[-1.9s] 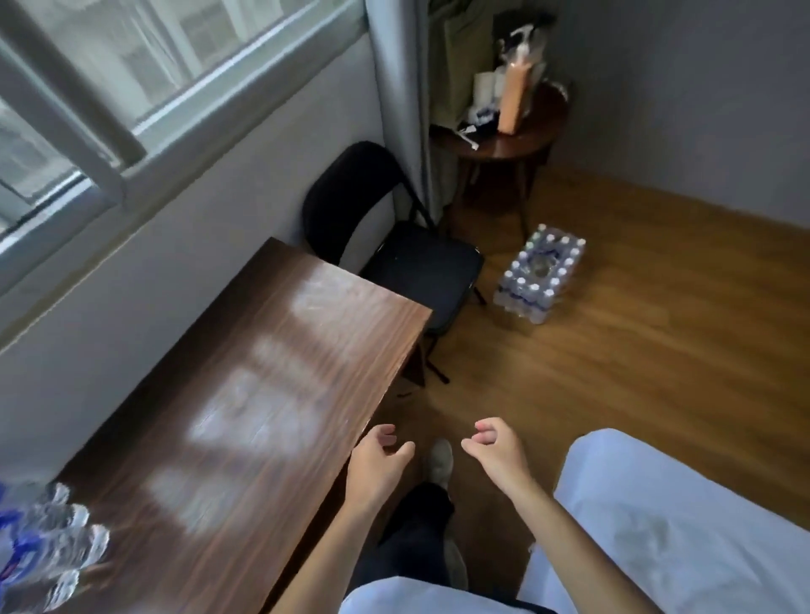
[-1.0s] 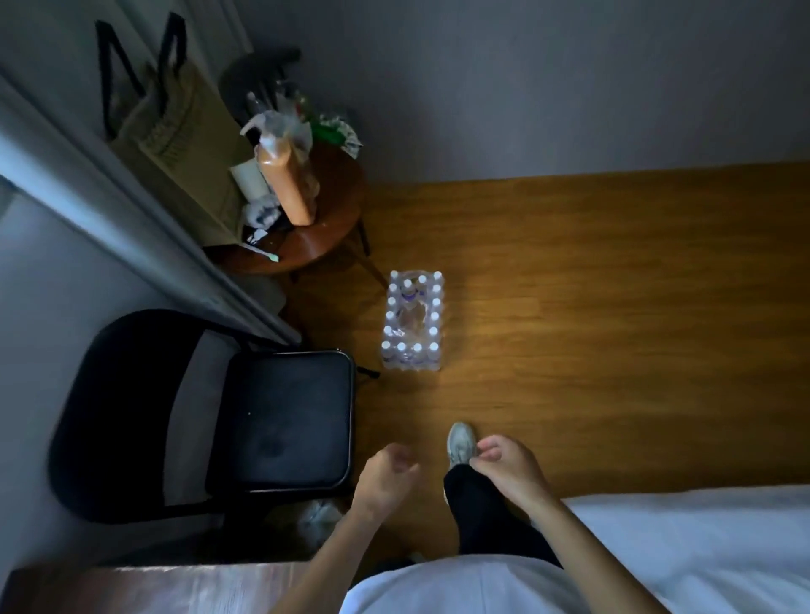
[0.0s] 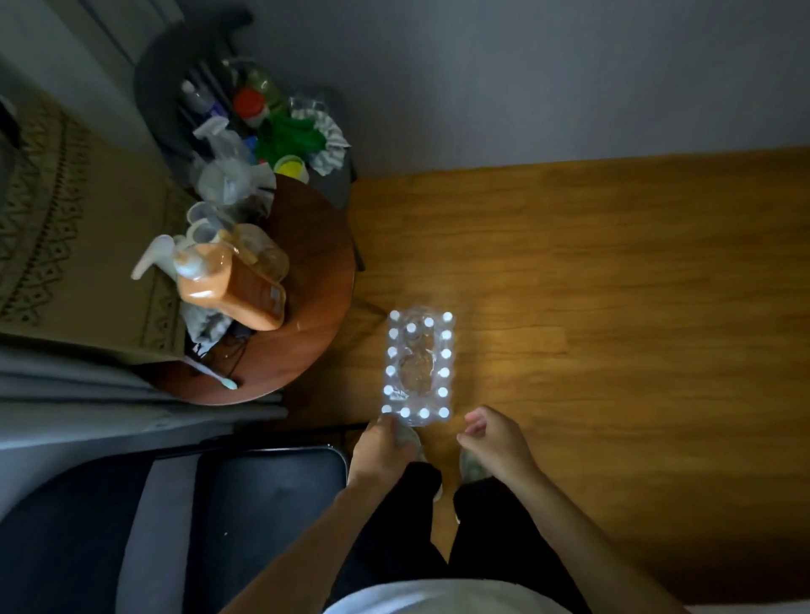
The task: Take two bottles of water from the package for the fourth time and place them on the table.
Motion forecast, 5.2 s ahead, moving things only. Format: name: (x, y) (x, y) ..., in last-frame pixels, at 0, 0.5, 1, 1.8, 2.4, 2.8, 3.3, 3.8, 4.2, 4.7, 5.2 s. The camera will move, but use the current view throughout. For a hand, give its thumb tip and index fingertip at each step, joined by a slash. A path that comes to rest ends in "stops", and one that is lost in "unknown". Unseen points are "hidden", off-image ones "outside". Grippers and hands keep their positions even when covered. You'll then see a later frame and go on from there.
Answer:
clear water bottle with blue label and white cap: (411, 333) (411, 333) (411, 333) (417, 349) (422, 363) (423, 355) (433, 355) (410, 390) (378, 434) (327, 605) outside
clear water bottle with blue label and white cap: (428, 329) (428, 329) (428, 329) (427, 335) (427, 340) (446, 337) (482, 340) (468, 383) (435, 407) (364, 528) outside
left hand: (409, 435)/(404, 426) (423, 365)/(409, 344) (413, 349)/(411, 329) (408, 351)/(412, 341) (425, 365)/(423, 355) (427, 364)/(425, 351) (442, 368)/(432, 352) (420, 396)/(406, 382) (385, 443)/(369, 428) (332, 613)/(312, 608) outside
right hand: (456, 434)/(461, 421) (440, 353)/(445, 341) (432, 339)/(432, 325) (428, 324)/(425, 321) (427, 348)/(426, 338) (441, 344)/(440, 336) (482, 352)/(482, 338) (467, 389)/(464, 370) (434, 415)/(426, 393) (364, 539)/(349, 520) outside

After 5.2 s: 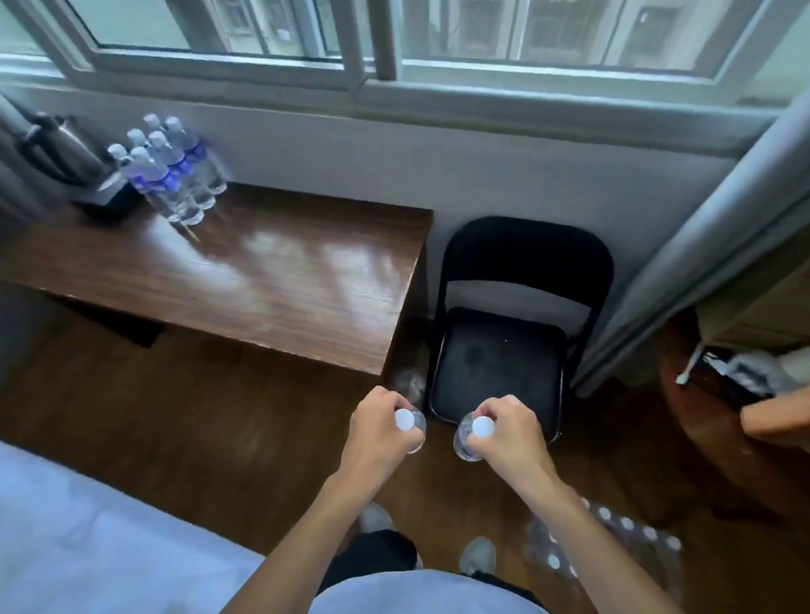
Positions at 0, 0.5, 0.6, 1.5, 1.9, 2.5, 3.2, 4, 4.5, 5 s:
clear water bottle with blue label and white cap: (411, 427) (246, 448) (225, 453) (59, 380) (11, 332) outside (53, 233) (92, 255) (104, 257) (88, 251)
clear water bottle with blue label and white cap: (473, 438) (299, 438) (272, 436) (90, 356) (38, 321) (19, 262) (59, 236) (95, 254) (111, 259) (117, 261)
left hand: (421, 431)/(412, 414) (257, 450)/(244, 437) (237, 452)/(221, 440) (68, 376)/(50, 376) (16, 328)/(4, 321) (1, 258)/(0, 250) (57, 231)/(59, 223) (83, 272)/(96, 237) (106, 273)/(111, 254) (96, 264)/(100, 250)
right hand: (469, 439)/(474, 421) (295, 439)/(296, 424) (271, 436)/(268, 423) (83, 362)/(82, 351) (26, 327)/(29, 317) (20, 259)/(27, 253) (58, 235)/(62, 228) (88, 268)/(111, 243) (89, 271)/(120, 257) (99, 272)/(119, 263)

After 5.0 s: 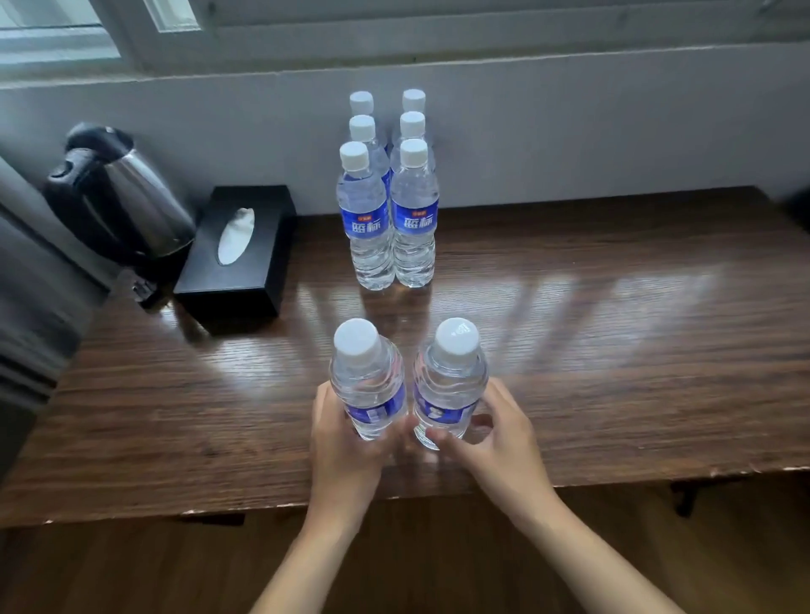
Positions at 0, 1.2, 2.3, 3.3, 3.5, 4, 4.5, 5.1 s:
clear water bottle with blue label and white cap: (368, 384) (374, 391) (370, 389) (369, 393) (367, 396) (368, 393) (368, 386) (367, 319)
clear water bottle with blue label and white cap: (449, 385) (449, 381) (446, 380) (441, 384) (441, 385) (442, 385) (441, 377) (431, 310)
left hand: (422, 408)/(379, 372) (410, 432)/(385, 382) (397, 437)/(374, 391) (407, 443)/(361, 404) (416, 438)/(355, 401) (403, 447)/(360, 406) (400, 437)/(359, 396) (400, 366)/(370, 340)
right hand: (422, 426)/(443, 389) (412, 441)/(443, 375) (412, 440)/(439, 380) (416, 450)/(426, 392) (414, 449)/(425, 390) (412, 457)/(452, 401) (405, 443)/(442, 399) (398, 371)/(429, 345)

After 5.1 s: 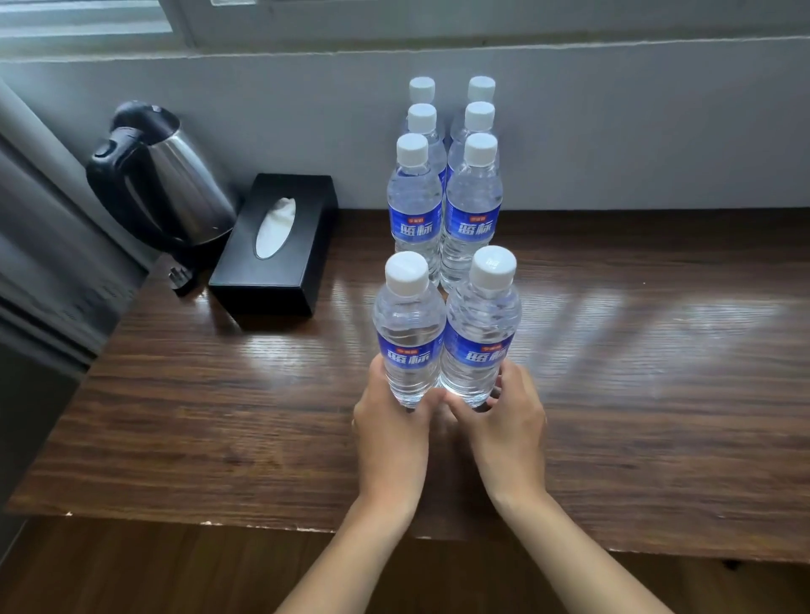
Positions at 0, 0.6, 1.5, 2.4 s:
clear water bottle with blue label and white cap: (410, 333) (412, 276) (414, 261) (413, 267)
clear water bottle with blue label and white cap: (481, 329) (476, 278) (475, 264) (474, 269)
left hand: (442, 390)/(412, 357) (437, 331)/(412, 305) (440, 308)/(414, 284) (441, 329)/(396, 284)
right hand: (439, 393)/(476, 368) (440, 335)/(471, 312) (443, 314)/(467, 295) (441, 325)/(474, 302)

